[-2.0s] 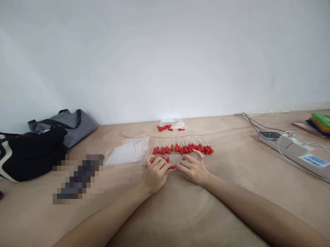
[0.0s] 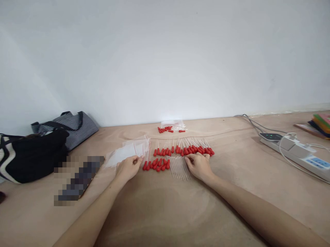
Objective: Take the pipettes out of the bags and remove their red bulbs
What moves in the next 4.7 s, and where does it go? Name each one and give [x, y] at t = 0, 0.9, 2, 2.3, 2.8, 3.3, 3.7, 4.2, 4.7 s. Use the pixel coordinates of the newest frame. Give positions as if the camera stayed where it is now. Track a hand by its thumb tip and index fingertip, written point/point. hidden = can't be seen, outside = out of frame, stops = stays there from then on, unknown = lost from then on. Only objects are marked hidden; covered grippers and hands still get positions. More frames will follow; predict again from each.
red pipette bulb: [155, 152] [152, 149] [175, 169] [174, 171] [174, 172] [173, 170] [158, 158] [149, 162] [154, 167]
glass pipette tube: [156, 143] [155, 142] [180, 169] [180, 171] [179, 172] [179, 171] [190, 157] [188, 164] [187, 167]
left hand: [143, 157]/[139, 166] [151, 150]/[148, 156] [173, 168]/[172, 171] [168, 171]/[171, 173] [168, 171]/[173, 172] [172, 168]/[177, 166] [160, 162]/[166, 161] [154, 161]/[152, 157] [159, 170]/[157, 168]
right hand: [187, 157]/[186, 161] [188, 157]/[186, 158] [184, 167]/[179, 167] [182, 169]/[180, 171] [180, 171]/[182, 172] [180, 169]/[179, 169] [191, 158]/[190, 160] [192, 161]/[189, 162] [188, 159]/[185, 161]

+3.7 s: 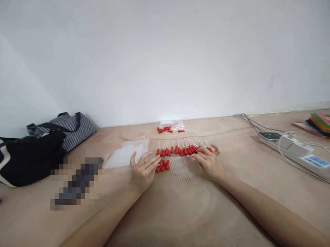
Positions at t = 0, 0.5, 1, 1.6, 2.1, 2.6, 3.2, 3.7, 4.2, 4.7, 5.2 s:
red pipette bulb: [158, 158] [148, 163] [153, 168] [147, 167] [157, 185] [150, 160] hidden hidden hidden hidden hidden
glass pipette tube: [190, 157] [188, 164] [186, 166] [188, 168] hidden hidden hidden hidden hidden hidden hidden
red pipette bulb: [158, 152] [158, 152] [158, 152] [158, 152] [158, 152] [158, 152] [158, 152] [166, 162] [173, 168] [173, 171] [154, 156]
glass pipette tube: [159, 143] [159, 143] [159, 143] [159, 143] [159, 143] [159, 143] [159, 143] [175, 158] [179, 168] [178, 171] [186, 157]
left hand: [159, 163]/[166, 161] [153, 162]/[151, 157] [158, 170]/[157, 168] [153, 172]/[150, 165] [164, 173]/[158, 171] [149, 162]/[143, 168] [160, 148]/[154, 152] [165, 162]/[164, 163] [172, 168]/[172, 170] [166, 169]/[172, 171] [152, 156]/[155, 156]
right hand: [190, 158]/[189, 160] [192, 161]/[188, 161] [187, 159]/[185, 161] [189, 159]/[186, 160] [182, 168]/[182, 168] [185, 163]/[185, 165] [185, 163]/[185, 166] [182, 164]/[179, 157] [181, 168]/[177, 169] [180, 169]/[182, 172] [189, 158]/[190, 163]

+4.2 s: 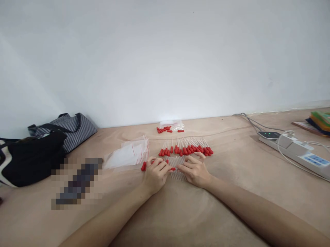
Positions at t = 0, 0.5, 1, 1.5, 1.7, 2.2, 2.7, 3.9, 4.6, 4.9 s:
red pipette bulb: [173, 169] [172, 171] [154, 157] [150, 158] hidden hidden hidden hidden hidden hidden
glass pipette tube: [178, 169] [178, 172] [185, 158] [189, 164] [189, 167] [189, 168] hidden hidden hidden hidden
red pipette bulb: [161, 153] [161, 153] [161, 153] [161, 153] [161, 153] [161, 153] [162, 155] [176, 172] [176, 173] [151, 154]
glass pipette tube: [163, 144] [163, 144] [163, 144] [163, 144] [163, 144] [163, 144] [170, 148] [181, 172] [181, 173] [186, 158]
left hand: [171, 169]/[172, 171] [166, 169]/[171, 171] [152, 157]/[154, 157] [155, 156]/[151, 157] [155, 156]/[151, 159] [162, 152]/[157, 156] [160, 154]/[160, 158] [170, 170]/[172, 173] [162, 169]/[170, 171] [150, 154]/[152, 153]
right hand: [180, 168]/[177, 169] [180, 170]/[182, 172] [188, 158]/[190, 163] [195, 163]/[190, 163] [192, 163]/[188, 163] [190, 160]/[187, 163] [187, 161]/[182, 155] [184, 169]/[180, 173] [184, 170]/[187, 175] [190, 158]/[190, 163]

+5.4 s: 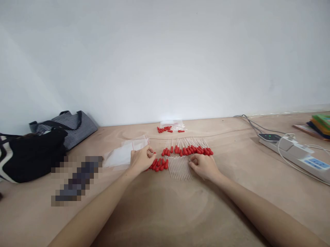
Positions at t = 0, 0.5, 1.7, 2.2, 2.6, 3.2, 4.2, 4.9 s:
red pipette bulb: [151, 153] [148, 163] hidden hidden hidden hidden hidden hidden
red pipette bulb: [164, 152] [164, 152] [156, 148] [174, 172] [175, 171] [174, 171] [155, 155] hidden
glass pipette tube: [166, 143] [166, 143] [161, 139] [179, 172] [181, 171] [180, 170] [191, 167] [191, 168]
left hand: [155, 154]/[153, 154] [152, 171]/[150, 171] [158, 150]/[155, 155] [172, 173]/[172, 172] [169, 170]/[177, 169] [165, 168]/[172, 169] [160, 151]/[155, 154] [164, 149]/[160, 153]
right hand: [192, 162]/[191, 163] [189, 159]/[189, 161] [192, 156]/[190, 157] [183, 170]/[175, 171] [184, 170]/[176, 171] [184, 168]/[182, 171] [192, 161]/[190, 162] [191, 159]/[188, 160]

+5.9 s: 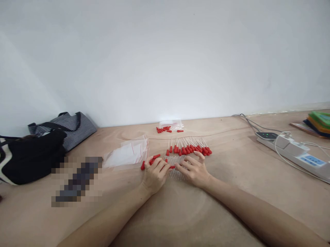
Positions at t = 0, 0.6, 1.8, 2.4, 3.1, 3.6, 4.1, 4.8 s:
red pipette bulb: [172, 167] [173, 168] [148, 155] hidden hidden hidden hidden hidden
glass pipette tube: [178, 167] [178, 168] [192, 166] [193, 167] hidden hidden hidden hidden
red pipette bulb: [168, 152] [168, 152] [168, 152] [167, 152] [171, 165] [172, 171] [169, 168] [142, 163]
glass pipette tube: [168, 144] [168, 144] [168, 144] [168, 144] [177, 164] [177, 171] [178, 169] [194, 165]
left hand: [171, 167]/[170, 168] [167, 168]/[170, 170] [152, 149]/[148, 154] [169, 151]/[164, 154] [168, 165]/[169, 165] [167, 169]/[176, 168] [161, 167]/[170, 166] [143, 159]/[141, 162]
right hand: [181, 166]/[176, 167] [178, 169]/[180, 172] [193, 160]/[191, 162] [192, 158]/[190, 160] [179, 166]/[172, 163] [181, 170]/[175, 171] [183, 167]/[183, 171] [194, 161]/[194, 163]

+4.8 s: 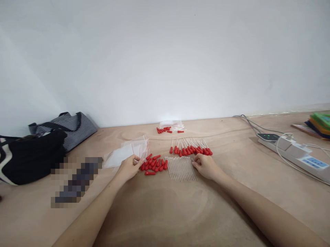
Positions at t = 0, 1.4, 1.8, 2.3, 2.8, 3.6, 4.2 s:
red pipette bulb: [171, 150] [169, 164] [175, 169] [175, 174] [158, 158] [156, 156] hidden
glass pipette tube: [172, 142] [176, 161] [180, 169] [180, 174] [187, 170] [197, 168] [198, 170]
left hand: [144, 160]/[141, 163] [165, 164]/[166, 162] [172, 171]/[175, 167] [169, 173]/[175, 173] [158, 164]/[165, 163] [161, 149]/[157, 152] [175, 149]/[171, 155]
right hand: [194, 162]/[194, 164] [182, 166]/[177, 161] [181, 169]/[176, 168] [181, 171]/[179, 174] [186, 167]/[187, 173] [194, 159]/[193, 159] [194, 156]/[194, 158]

